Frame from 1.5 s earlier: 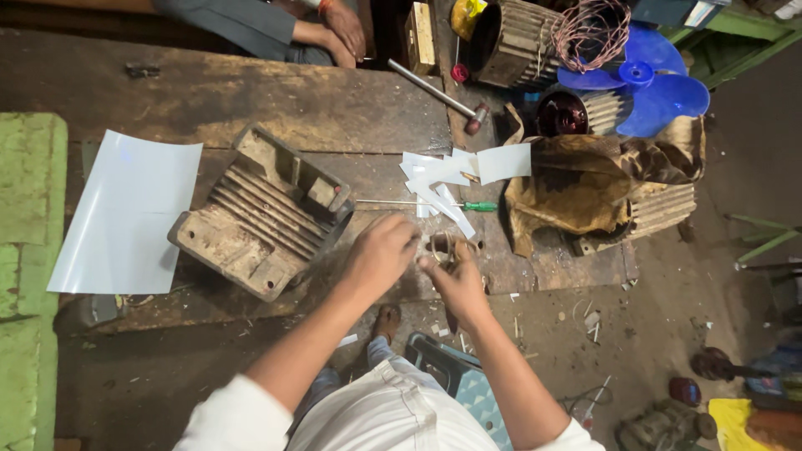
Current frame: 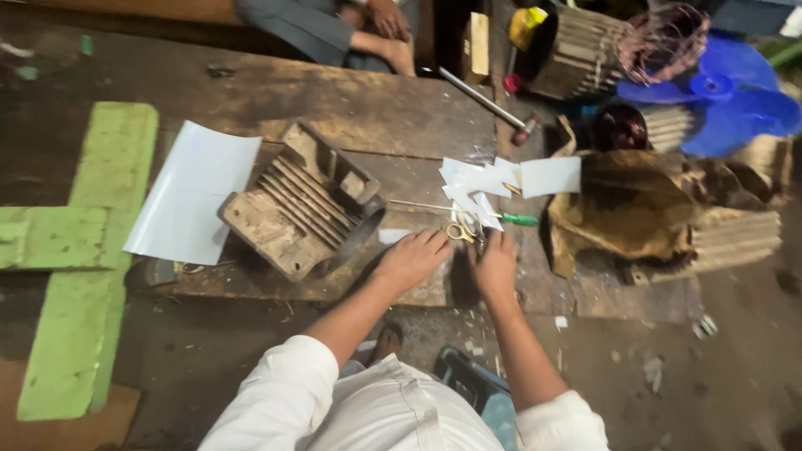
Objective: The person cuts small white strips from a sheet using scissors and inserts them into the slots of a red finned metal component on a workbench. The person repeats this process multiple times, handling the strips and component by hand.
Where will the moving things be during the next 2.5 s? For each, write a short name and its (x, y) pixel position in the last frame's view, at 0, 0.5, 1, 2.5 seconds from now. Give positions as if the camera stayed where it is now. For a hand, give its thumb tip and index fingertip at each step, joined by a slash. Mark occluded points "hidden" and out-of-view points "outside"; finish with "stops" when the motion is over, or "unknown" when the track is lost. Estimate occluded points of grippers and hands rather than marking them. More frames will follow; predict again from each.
brass-handled scissors: (469, 243) (489, 251) stops
small white strip: (395, 236) (409, 250) (346, 245) hidden
left hand: (439, 254)/(450, 243) (402, 239)/(401, 225) (329, 199)/(309, 168) (275, 143)/(260, 156)
right hand: (464, 239)/(485, 223) (413, 261)/(420, 239) (357, 243)/(359, 237) (352, 253)/(357, 245)

